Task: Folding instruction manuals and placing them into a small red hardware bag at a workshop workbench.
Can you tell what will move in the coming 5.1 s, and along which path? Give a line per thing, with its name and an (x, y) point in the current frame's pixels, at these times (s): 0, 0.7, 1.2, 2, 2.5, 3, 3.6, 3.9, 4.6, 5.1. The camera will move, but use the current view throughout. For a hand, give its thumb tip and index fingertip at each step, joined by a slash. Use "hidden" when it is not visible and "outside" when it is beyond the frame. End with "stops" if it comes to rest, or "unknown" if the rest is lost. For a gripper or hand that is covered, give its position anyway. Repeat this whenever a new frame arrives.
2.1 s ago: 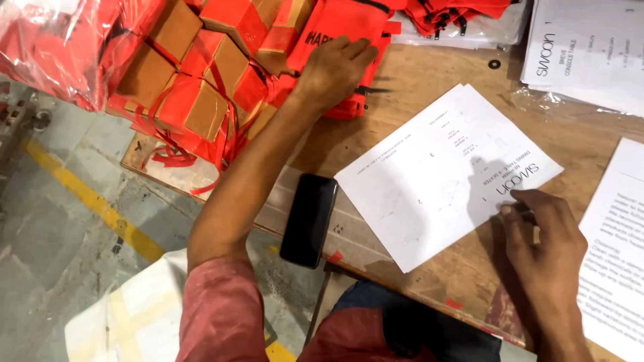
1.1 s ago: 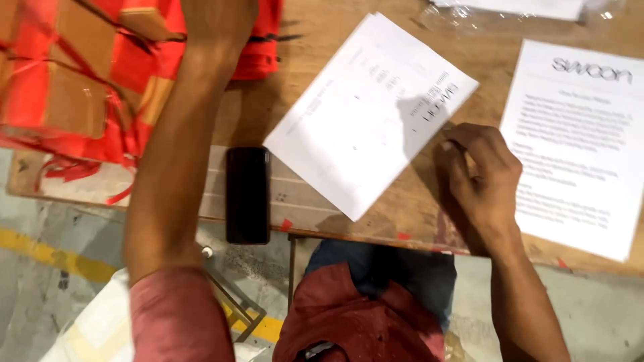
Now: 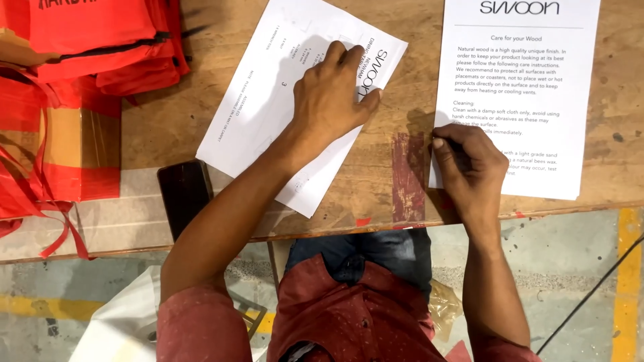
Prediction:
white assembly instruction sheet: (302, 99) (297, 100) (291, 116) (282, 118) (286, 112) (328, 128) (442, 161) (463, 151) (496, 162) (533, 116)
white wood care sheet: (513, 90) (513, 90) (513, 90) (488, 114) (488, 113) (487, 124) (492, 119) (374, 80) (600, 184) hidden
left hand: (373, 97)/(355, 51) (368, 89)/(352, 75) (347, 76)/(340, 81) (343, 73)/(336, 81) (340, 72)/(336, 82) (344, 49)/(349, 47) (483, 109)/(460, 73) (489, 113)/(473, 47) (462, 89)/(463, 41) (463, 45)/(467, 27)
right hand: (435, 142)/(436, 136) (436, 143)/(438, 134) (478, 290)/(487, 245) (436, 221)/(444, 179) (481, 194)/(484, 194) (482, 211)/(474, 204) (472, 258)/(491, 251) (486, 225)/(503, 222) (506, 233)/(514, 220) (602, 190)/(615, 193)

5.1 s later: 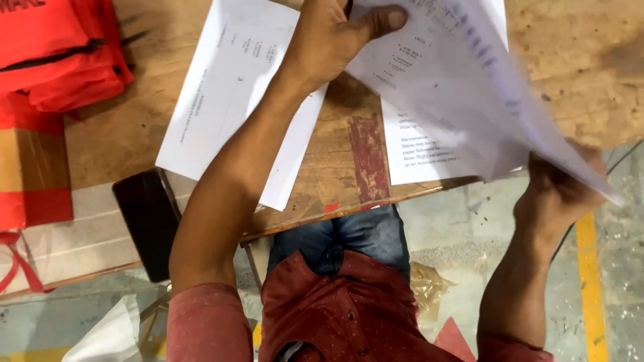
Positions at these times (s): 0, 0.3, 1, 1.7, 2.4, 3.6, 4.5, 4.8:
white assembly instruction sheet: (468, 80) (503, 24) (491, 24) (458, 29) (376, 73) (400, 89) (373, 181) (363, 156)
right hand: (537, 145)/(548, 146) (559, 67)/(574, 66) (535, 52)/(590, 24) (520, 75)/(524, 65) (360, 89)/(367, 44) (426, 25)/(432, 34) (369, 109)/(369, 107) (395, 123)/(411, 140)

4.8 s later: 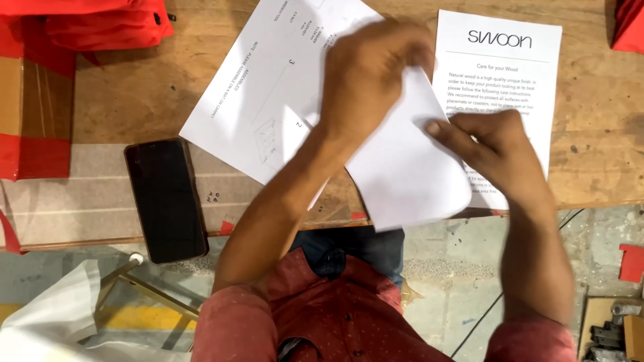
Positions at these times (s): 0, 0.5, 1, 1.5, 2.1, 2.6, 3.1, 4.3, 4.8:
white assembly instruction sheet: (408, 161) (442, 138) (485, 51) (454, 103) (441, 100) (436, 95) (436, 110) (444, 96) (448, 96)
left hand: (418, 56)/(431, 57) (446, 86)/(448, 92) (399, 39)/(399, 34) (402, 63)/(421, 58) (411, 68)/(417, 72) (418, 80)/(432, 69) (427, 86)/(441, 78) (420, 62)/(421, 55) (423, 68)/(423, 63)
right hand: (440, 135)/(448, 154) (512, 128)/(503, 126) (488, 100)/(482, 98) (512, 100)/(503, 95) (498, 112)/(483, 93) (452, 91)/(464, 75) (440, 101)/(451, 96) outside unknown

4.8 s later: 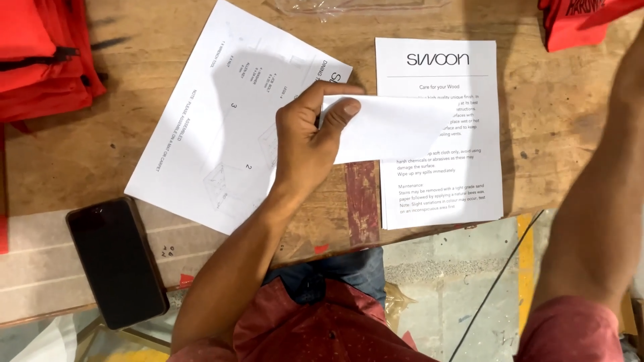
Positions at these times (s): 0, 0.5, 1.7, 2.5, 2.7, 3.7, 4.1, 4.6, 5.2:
red zippered HARDWARE pouch: hidden hidden (329, 143) (318, 136) (319, 134) (317, 124) (317, 115) (311, 99) (323, 104)
white assembly instruction sheet: (387, 127) (274, 117) (404, 120) (404, 129) (404, 128) (403, 134) (402, 136) (403, 133) (422, 112)
stack of assembly instruction sheets: (236, 121) (236, 121) (236, 121) (246, 123) (243, 118) (249, 122) (249, 122) (246, 110) (249, 120)
left hand: (357, 103)/(359, 96) (178, 144)/(189, 121) (315, 140)/(288, 94) (298, 132)/(284, 97) (283, 130)/(286, 89) (285, 127)/(278, 100) (303, 129)/(270, 116) (299, 138)/(270, 95) (341, 146)/(283, 76)

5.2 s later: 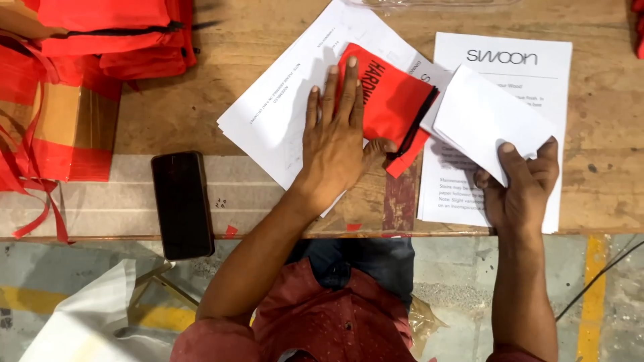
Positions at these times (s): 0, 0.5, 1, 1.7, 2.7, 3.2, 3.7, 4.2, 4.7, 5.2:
red zippered HARDWARE pouch: (389, 106) (374, 91) (373, 97) (369, 87) (372, 90) (379, 96) (392, 105) (385, 112) (386, 122) (383, 120)
white assembly instruction sheet: (489, 123) (471, 148) (469, 125) (462, 124) (457, 131) (457, 130) (461, 118) (442, 137) (435, 150) (430, 153)
left hand: (400, 145)/(357, 79) (403, 124)/(398, 124) (398, 136)/(404, 123) (407, 139)/(415, 115) (411, 128)/(411, 115) (424, 126)/(424, 113) (443, 140)/(444, 125) (427, 134)/(439, 117) (420, 166)/(421, 123) (402, 160)/(417, 127)
right hand: (507, 143)/(523, 124) (507, 150)/(505, 132) (485, 134)/(492, 111) (474, 136)/(488, 117) (476, 147)/(461, 147) (461, 146)/(451, 143) (446, 141)/(437, 126) (440, 149)/(429, 154) (426, 177)/(431, 164) (426, 182)/(436, 169)

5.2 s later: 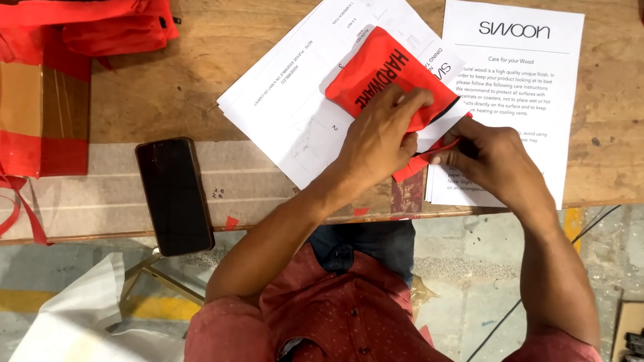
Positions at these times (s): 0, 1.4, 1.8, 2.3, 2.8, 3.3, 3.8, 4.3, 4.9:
red zippered HARDWARE pouch: (390, 88) (390, 97) (393, 99) (388, 97) (396, 97) (389, 102) (391, 105) (392, 114) (400, 120)
white assembly instruction sheet: (441, 125) (438, 133) (431, 141) hidden hidden hidden hidden (431, 149) hidden
left hand: (411, 133)/(431, 97) (425, 169)/(415, 156) (426, 164)/(418, 153) (423, 177)/(418, 141) (386, 183)/(392, 134) (401, 177)/(383, 126) (399, 185)/(380, 125) (393, 189)/(374, 129) (381, 192)/(383, 147)
right hand: (436, 157)/(446, 143) (474, 137)/(458, 113) (480, 151)/(444, 128) (462, 129)/(446, 112) (406, 178)/(395, 154) (409, 175)/(413, 163) (407, 191)/(397, 163) (423, 186)/(429, 171) (490, 135)/(489, 138)

